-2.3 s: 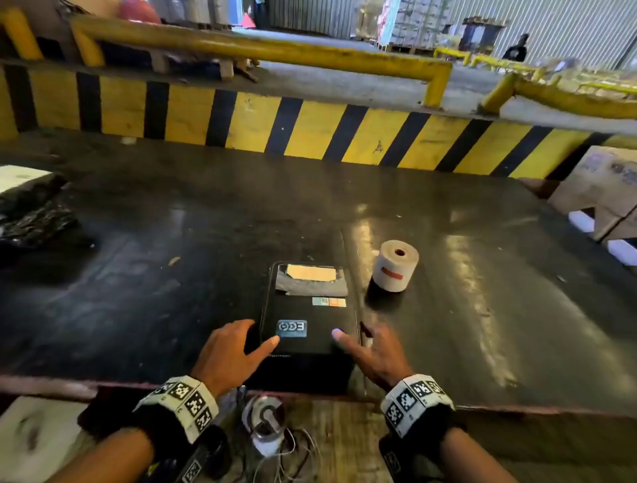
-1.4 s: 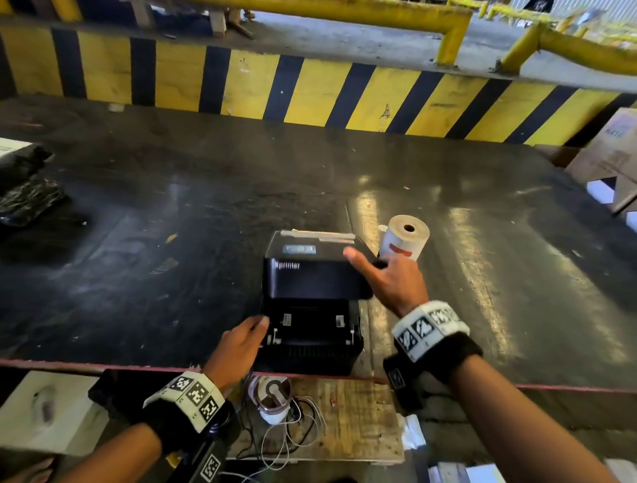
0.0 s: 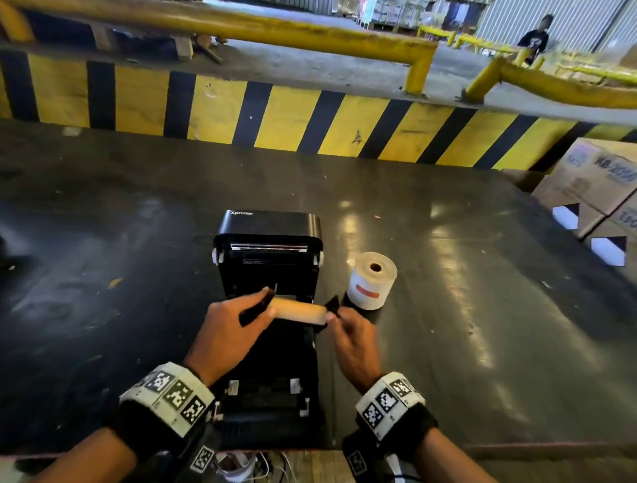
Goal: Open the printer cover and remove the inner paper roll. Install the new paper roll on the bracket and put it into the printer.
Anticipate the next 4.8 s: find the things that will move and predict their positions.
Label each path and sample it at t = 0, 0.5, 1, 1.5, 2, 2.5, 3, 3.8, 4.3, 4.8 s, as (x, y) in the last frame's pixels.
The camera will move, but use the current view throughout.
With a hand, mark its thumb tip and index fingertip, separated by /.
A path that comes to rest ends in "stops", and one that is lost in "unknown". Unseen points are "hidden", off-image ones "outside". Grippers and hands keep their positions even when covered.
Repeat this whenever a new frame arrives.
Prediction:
white paper roll: (371, 281) (371, 281) (371, 281) (371, 281) (371, 281) (373, 280) (432, 290) (449, 303) (418, 318) (401, 335)
brown cardboard core: (299, 312) (451, 340) (455, 356) (420, 341) (434, 374) stops
black roll spindle with flange: (330, 311) (475, 344) (469, 356) (438, 373) (425, 381) stops
black spindle end guide: (258, 307) (389, 326) (401, 349) (395, 347) (388, 344) stops
red tape strip: (367, 291) (367, 291) (367, 291) (367, 291) (367, 291) (370, 286) (448, 286) (488, 313) (479, 339) (458, 384)
left hand: (270, 309)/(268, 287) (395, 332)/(385, 323) (423, 353)/(405, 342) (379, 357)/(371, 341) (379, 337)/(363, 309) (374, 298)/(358, 290) (438, 278)/(428, 285) (454, 287)/(431, 296) (435, 303)/(404, 312) (410, 323)/(392, 331)
right hand: (329, 315)/(327, 328) (460, 337)/(461, 351) (453, 349)/(454, 361) (443, 358)/(445, 368) (418, 323)/(416, 310) (377, 287)/(379, 274) (462, 294)/(451, 292) (488, 305)/(483, 305) (475, 333)/(474, 338) (452, 375)/(449, 365)

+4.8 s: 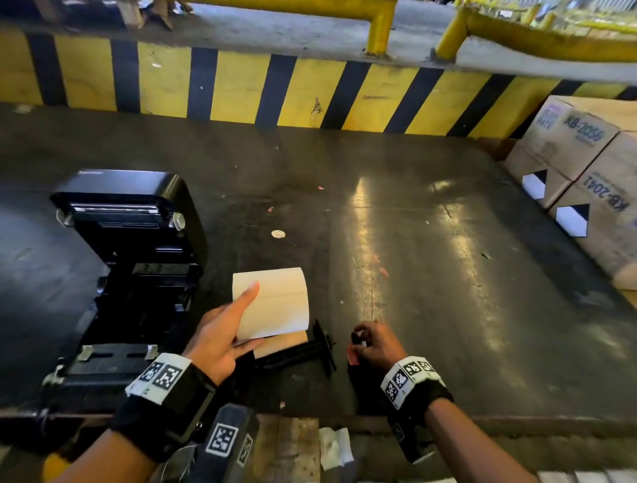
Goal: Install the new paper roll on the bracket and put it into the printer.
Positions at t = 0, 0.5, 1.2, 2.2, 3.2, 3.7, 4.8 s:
white paper roll: (271, 303) (243, 298) (247, 273) (279, 259) (323, 262) (300, 252) (142, 285)
black roll spindle with flange: (301, 354) (299, 353) (322, 261) (235, 261) (287, 261) (263, 250) hidden
black spindle end guide: (280, 315) (280, 315) (280, 315) (280, 315) (278, 308) (273, 311) (98, 282)
left hand: (260, 288)/(257, 297) (226, 285)/(223, 294) (226, 264)/(224, 263) (265, 250)/(254, 253) (273, 322)/(266, 309) (273, 320)/(265, 312) (104, 297)/(129, 274)
right hand: (349, 347)/(351, 337) (319, 336)/(328, 334) (347, 260)/(353, 260) (292, 243)/(292, 226) (343, 244)/(332, 245) (321, 233)/(311, 235) (153, 265)/(173, 257)

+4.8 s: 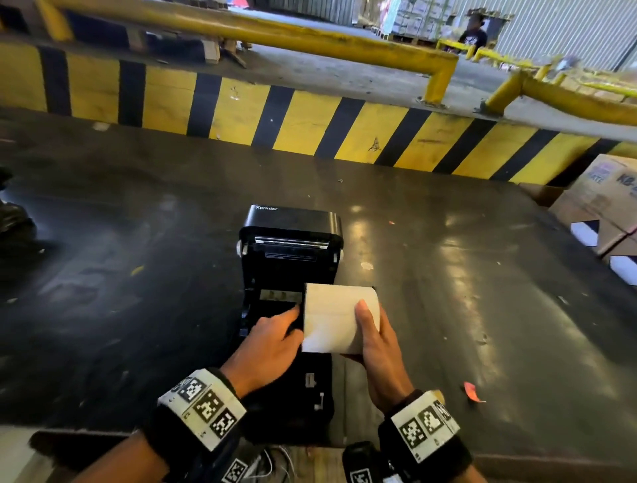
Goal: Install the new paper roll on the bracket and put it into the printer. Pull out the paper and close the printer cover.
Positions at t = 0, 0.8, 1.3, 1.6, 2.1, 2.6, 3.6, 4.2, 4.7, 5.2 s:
white paper roll: (340, 319) (281, 320) (284, 330) stops
left hand: (300, 328)/(322, 306) (265, 319)/(267, 311) (267, 335)/(267, 327) (266, 326)/(262, 337) (258, 350)/(250, 352) (255, 362)/(251, 364) (255, 359)/(249, 369) (255, 362)/(256, 364) (255, 359)/(255, 363) (258, 363)/(251, 371)
right hand: (360, 302)/(353, 292) (291, 319)/(313, 292) (296, 334)/(315, 307) (299, 326)/(312, 316) (298, 346)/(311, 363) (301, 352)/(307, 362) (303, 364)/(305, 369) (305, 369)/(305, 373) (303, 366)/(305, 369) (306, 364)/(306, 368)

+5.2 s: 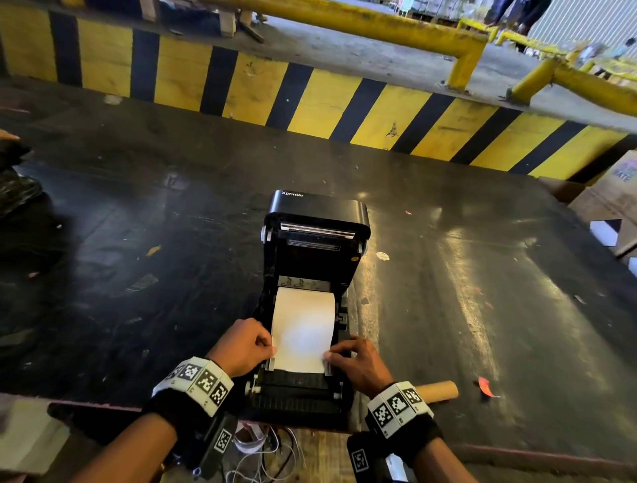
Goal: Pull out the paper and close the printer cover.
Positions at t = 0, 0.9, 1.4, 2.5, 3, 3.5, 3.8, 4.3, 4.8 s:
black printer cover: (316, 235) (316, 235) (316, 235) (316, 235) (316, 235) (316, 235) (308, 235) (312, 286) (306, 333)
white paper roll: (304, 321) (303, 323) (302, 324) (303, 352) (303, 363) (301, 343) (301, 343) (301, 343) hidden
left hand: (279, 349)/(274, 358) (277, 347)/(275, 355) (271, 347)/(267, 346) (269, 445)/(274, 438) (262, 470)/(267, 449) (245, 366)/(246, 386) (242, 351)/(246, 387) (223, 337)/(238, 377) (249, 356)/(243, 356)
right hand: (326, 353)/(325, 357) (323, 354)/(325, 360) (325, 366)/(334, 356) (309, 444)/(316, 464) (306, 476)/outside (324, 297)/(319, 284) (329, 225)/(334, 208) (333, 307)/(362, 256) (315, 406)/(364, 322)

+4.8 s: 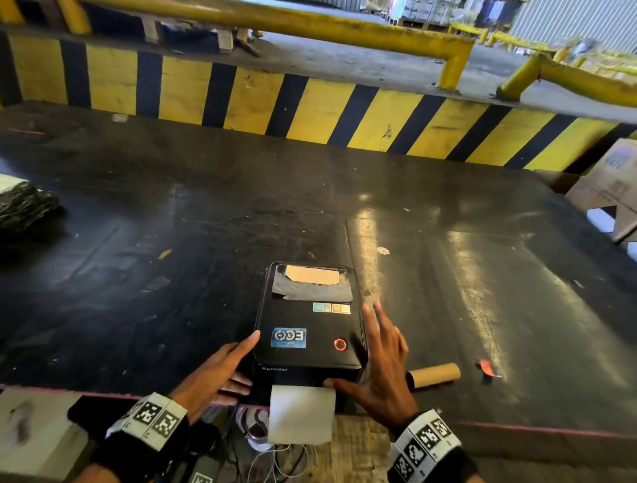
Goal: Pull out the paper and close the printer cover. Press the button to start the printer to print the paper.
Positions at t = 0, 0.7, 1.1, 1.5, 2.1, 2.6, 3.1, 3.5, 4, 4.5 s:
left hand: (260, 337)/(253, 343) (263, 350)/(257, 349) (261, 352)/(262, 350) (260, 352)/(263, 348) (260, 351)/(265, 353) (260, 354)/(266, 353) (261, 357)/(265, 362) stops
right hand: (323, 381)/(365, 303) (353, 358)/(347, 364) (351, 357)/(343, 362) (352, 357)/(344, 361) (352, 353)/(344, 357) (353, 355)/(347, 361) stops

